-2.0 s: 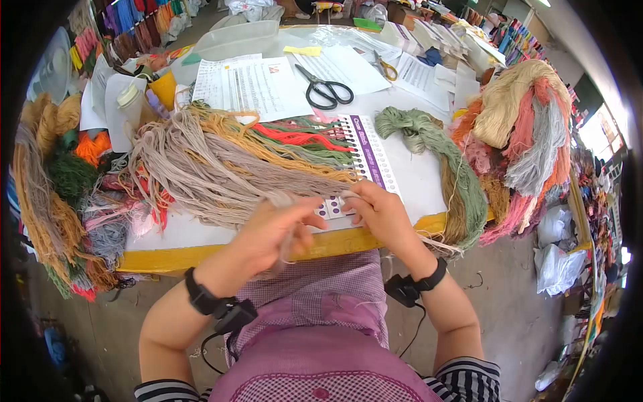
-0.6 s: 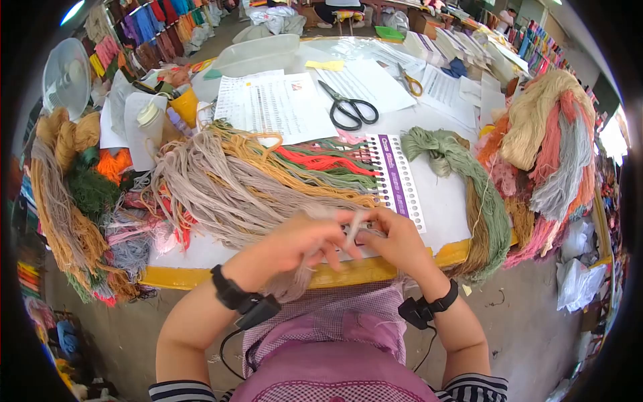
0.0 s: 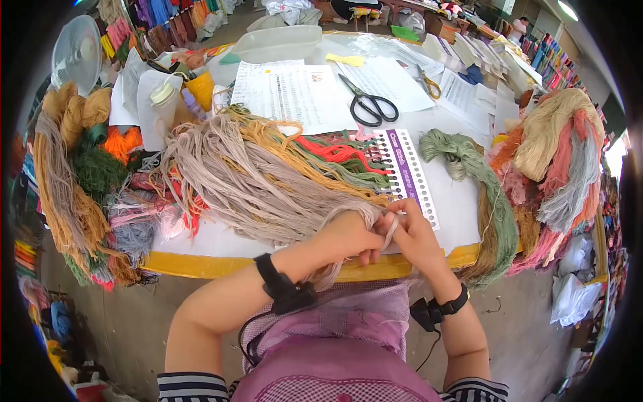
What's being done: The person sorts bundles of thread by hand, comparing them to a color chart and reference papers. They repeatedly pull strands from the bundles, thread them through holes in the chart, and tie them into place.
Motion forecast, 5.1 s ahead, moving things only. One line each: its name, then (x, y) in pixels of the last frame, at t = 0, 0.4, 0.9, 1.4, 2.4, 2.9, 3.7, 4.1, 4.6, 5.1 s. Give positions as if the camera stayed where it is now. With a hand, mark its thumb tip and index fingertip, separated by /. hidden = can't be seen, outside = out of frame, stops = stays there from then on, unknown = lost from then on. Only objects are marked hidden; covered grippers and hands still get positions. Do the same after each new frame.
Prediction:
beige thread bundle: (337, 236) (222, 256) (181, 248) (171, 240) (164, 228) (144, 200) (216, 209) (210, 211) (207, 209) (233, 203)
stack of printed chart papers: (462, 98) (462, 98) (462, 98) (462, 98) (462, 98) (486, 47) (303, 210) (318, 211) (345, 221) (340, 219)
beige thread strand: (382, 226) (303, 209) (268, 209) (266, 205) hidden hidden hidden hidden hidden hidden
left hand: (384, 240)/(385, 237) (221, 173)/(226, 187) (153, 166)/(150, 183) (167, 164)/(179, 176) (178, 216)/(185, 228) (158, 181)/(171, 187) (256, 211)/(251, 183) (245, 201)/(240, 201) (238, 195)/(239, 197) (274, 206)/(271, 209)
right hand: (387, 217)/(392, 211) (391, 211)/(392, 214) (376, 240)/(393, 214) (375, 238)/(392, 204) (469, 121)/(476, 128) (520, 85)/(526, 75) (377, 240)/(377, 224) (404, 234)/(410, 229) (453, 234)/(450, 241) (347, 258)/(358, 229)

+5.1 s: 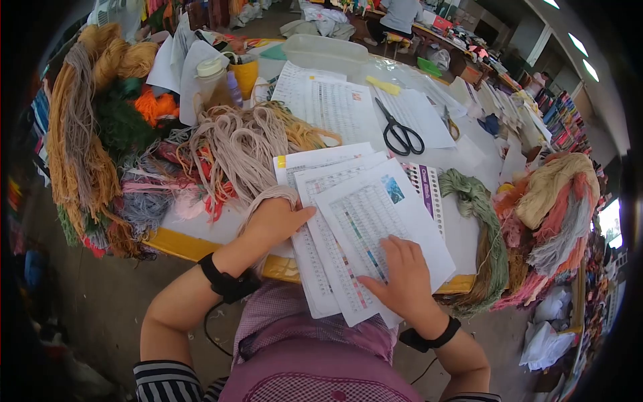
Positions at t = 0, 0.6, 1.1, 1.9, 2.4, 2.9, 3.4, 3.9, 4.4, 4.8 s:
beige thread bundle: (269, 198) (259, 200) (238, 187) (185, 199) (96, 99) (162, 55) (160, 72) (270, 212) (265, 170) (272, 152)
stack of printed chart papers: (372, 233) (396, 223) (405, 226) (371, 230) (362, 231) (363, 227) (358, 232) (341, 229) (343, 166) (339, 137)
printed sheet with red and blue pictures: (327, 241) (346, 236) (334, 240) (272, 185) (160, 68) (213, 56) (227, 39) (213, 70) stops
left hand: (312, 209)/(304, 212) (297, 212)/(296, 210) (278, 184)/(275, 179) (227, 201)/(227, 193) (118, 62)/(117, 62) (180, 49)/(184, 40) (201, 50)/(194, 56) (319, 225)/(317, 214) (305, 162)/(298, 155) (310, 146)/(308, 132)
right hand: (373, 269)/(390, 244) (425, 255)/(422, 235) (387, 262)/(391, 241) (343, 280)/(349, 242) (357, 278)/(366, 247) (366, 277)/(373, 250) (414, 267)/(436, 237) (385, 266)/(410, 228) (404, 221)/(412, 200) (419, 205)/(413, 184)

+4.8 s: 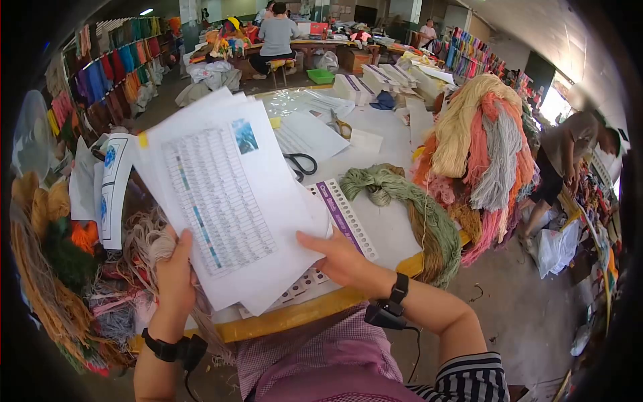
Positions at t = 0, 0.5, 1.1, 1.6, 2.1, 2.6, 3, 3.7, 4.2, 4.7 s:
beige thread bundle: (166, 249) (150, 267) (157, 290) (163, 309) (262, 332) (263, 315) (252, 319) (241, 321) (244, 319) (250, 320)
stack of printed chart papers: (229, 199) (365, 149) (368, 133) stops
beige thread strand: hidden hidden hidden hidden hidden hidden (276, 307) (266, 302) (263, 297) (270, 298)
left hand: (187, 232)/(186, 218) (153, 250)/(159, 243) (149, 272)/(158, 283) (170, 288)/(182, 288) (242, 305)/(278, 299) (240, 286)/(275, 281) (261, 301)/(274, 297) (254, 306)/(261, 296) (246, 297)/(258, 287) (249, 301)/(265, 290)
right hand: (301, 233)/(297, 213) (386, 181)/(386, 180) (409, 138)/(410, 142) (377, 247)/(377, 232) (302, 323)/(300, 317) (336, 276)/(335, 260) (287, 314)/(284, 312) (279, 302)/(276, 302) (272, 302)/(270, 304) (270, 307)/(264, 308)

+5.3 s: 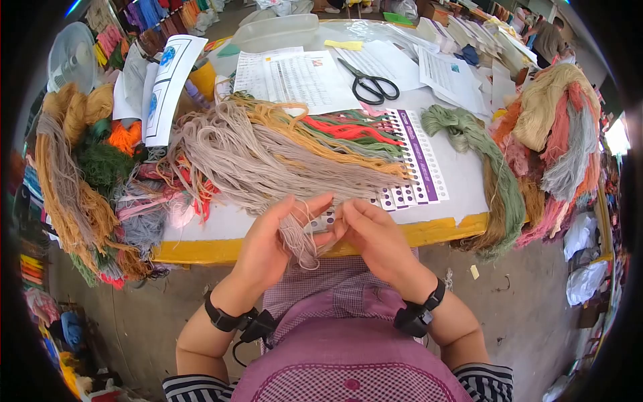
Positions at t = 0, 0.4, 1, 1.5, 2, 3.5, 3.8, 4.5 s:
beige thread bundle: (296, 236) (295, 240) (302, 238) (190, 254) (191, 308) (365, 229) (359, 203) (349, 203)
beige thread strand: (337, 216) (338, 216) (346, 222) (393, 258) (460, 301) (396, 187) (399, 198) (391, 193)
left hand: (293, 199)/(322, 196) (283, 195)/(324, 201) (314, 226)/(324, 207) (123, 225)/(123, 245) (90, 267)/(96, 269) (392, 187)/(400, 192) (394, 187)/(396, 193) (384, 188)/(383, 191)
right hand: (347, 210)/(335, 207) (348, 210)/(333, 210) (335, 235)/(329, 234) (492, 230)/(491, 232) (575, 236)/(577, 239) (407, 187)/(408, 184) (407, 198)/(409, 191) (411, 196)/(411, 188)

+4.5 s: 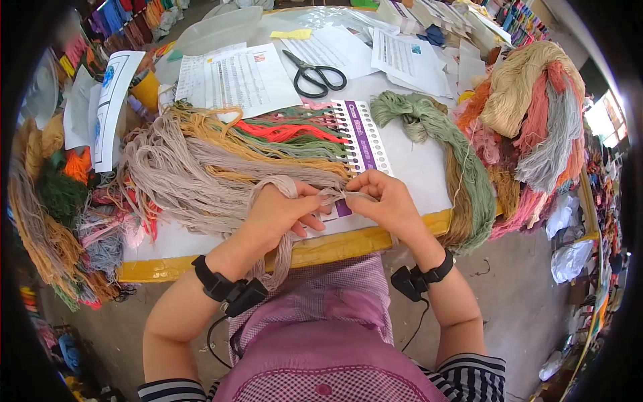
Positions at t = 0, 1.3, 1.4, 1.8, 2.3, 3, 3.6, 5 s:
beige thread bundle: (279, 216) (145, 259) (139, 253) (166, 253) (243, 266) (225, 261) (227, 256) (232, 259)
beige thread strand: (337, 195) (227, 210) (221, 204) (233, 221) hidden hidden hidden hidden
left hand: (316, 197)/(318, 199) (104, 195)/(105, 209) (97, 180)/(97, 195) (134, 171)/(172, 163) (222, 240)/(257, 225) (218, 239)/(247, 223) (235, 237)/(245, 225) (233, 230)/(246, 217)
right hand: (351, 202)/(353, 191) (340, 212)/(357, 180) (340, 212)/(358, 181) (315, 225)/(330, 194) (261, 256)/(254, 260) (249, 249)/(243, 249) (257, 248)/(258, 253) (257, 247)/(254, 242)

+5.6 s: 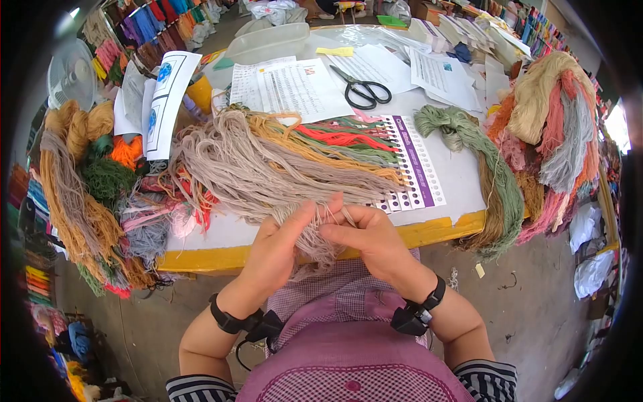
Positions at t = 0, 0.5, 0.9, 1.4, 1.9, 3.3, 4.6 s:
beige thread bundle: (313, 239) (312, 241) (314, 240) (216, 246) (225, 309) (372, 214) (259, 240)
beige thread strand: (337, 214) (337, 216) (337, 217) (365, 261) (460, 283) (413, 195) (328, 201)
left hand: (306, 204)/(331, 201) (314, 212)/(336, 206) (312, 214)/(333, 204) (147, 206)/(146, 216) (89, 269)/(88, 265) (407, 193)/(409, 196) (244, 174)/(255, 191)
right hand: (327, 229)/(319, 224) (325, 233)/(320, 230) (331, 229)/(325, 226) (433, 229)/(429, 233) (569, 228)/(569, 233) (414, 199)/(413, 195) (408, 187)/(419, 177)

